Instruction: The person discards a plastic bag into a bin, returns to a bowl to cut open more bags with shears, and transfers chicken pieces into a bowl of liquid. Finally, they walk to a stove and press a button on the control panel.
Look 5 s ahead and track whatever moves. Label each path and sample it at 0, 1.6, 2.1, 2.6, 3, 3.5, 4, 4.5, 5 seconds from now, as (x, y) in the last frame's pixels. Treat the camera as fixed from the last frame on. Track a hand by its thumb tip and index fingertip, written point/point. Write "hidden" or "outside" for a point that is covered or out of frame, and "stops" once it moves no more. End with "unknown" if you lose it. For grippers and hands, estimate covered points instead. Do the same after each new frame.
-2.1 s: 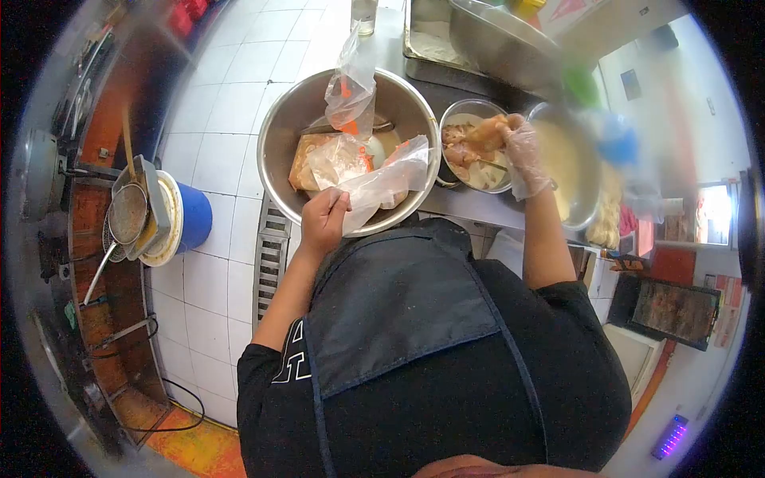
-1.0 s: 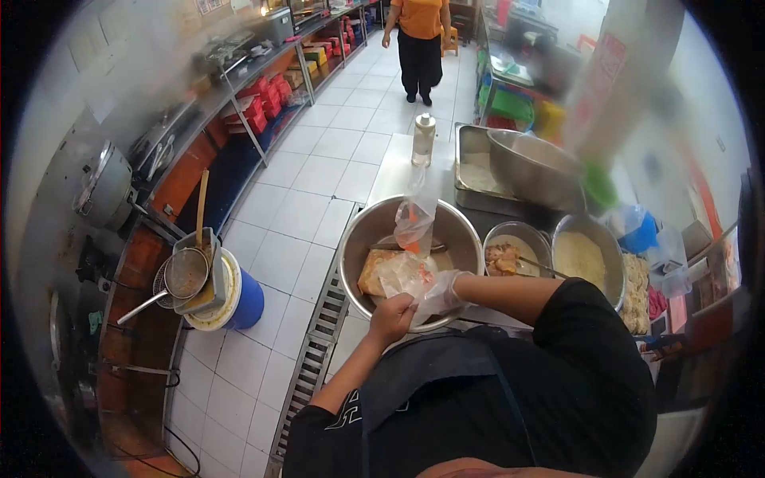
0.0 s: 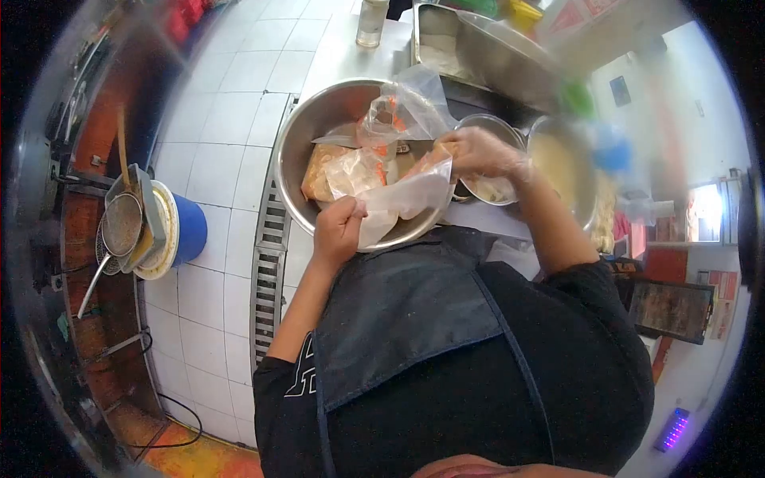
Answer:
clear plastic bag with orange print: (400, 197) (397, 190) (397, 188) (399, 196) (408, 171) (410, 169) (408, 187) (409, 182) (410, 191)
raw chicken piece: (433, 159) (478, 150) (478, 150) (478, 150) hidden hidden hidden hidden hidden
left hand: (362, 206)/(358, 216) (377, 214)/(367, 225) (382, 218)/(370, 226) (375, 216)/(363, 222) (373, 215)/(361, 220) (385, 214)/(369, 214) stops
right hand: (445, 185)/(437, 167) (396, 204)/(388, 194) (379, 148)/(372, 154) (408, 190)/(403, 185) (470, 164)/(457, 148) (426, 189)/(420, 182) (402, 201)/(395, 191) (395, 184)/(388, 176) (401, 200)/(394, 194)

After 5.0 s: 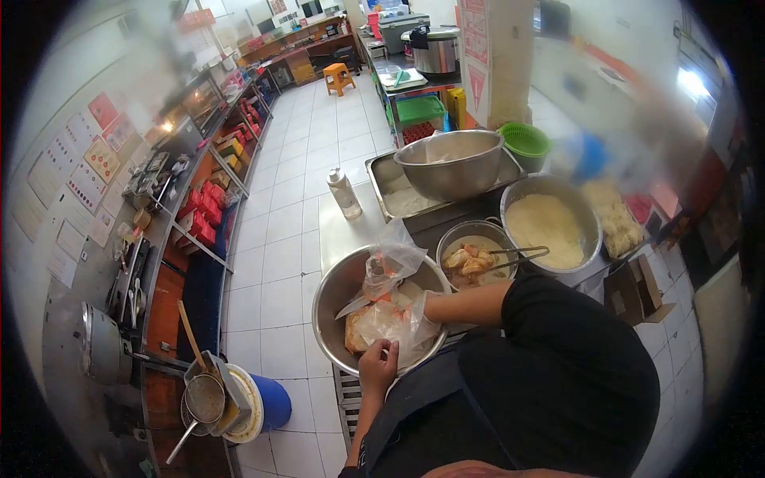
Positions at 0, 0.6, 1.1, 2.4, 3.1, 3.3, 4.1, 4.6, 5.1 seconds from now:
clear plastic bag with orange print: (409, 320) (412, 306) (410, 271) (389, 279) (412, 271) (416, 271) (401, 293) stops
raw chicken piece: hidden hidden (399, 304) (361, 326) (403, 308) (413, 303) (480, 251) (472, 305) hidden
left hand: (396, 343)/(390, 347) (398, 341)/(378, 327) (387, 319)/(377, 302) (346, 327)/(357, 309) (381, 298)/(381, 294) (390, 296)/(385, 288) (376, 331)/(344, 336) (408, 471)/(393, 471) outside
right hand: (420, 328)/(414, 325) (411, 310)/(403, 307) (392, 293)/(378, 277) (432, 277)/(412, 275) (414, 301)/(397, 284) (422, 300)/(403, 290) (484, 256)/(477, 242) (434, 393)/(422, 386) (384, 431)/(384, 425)

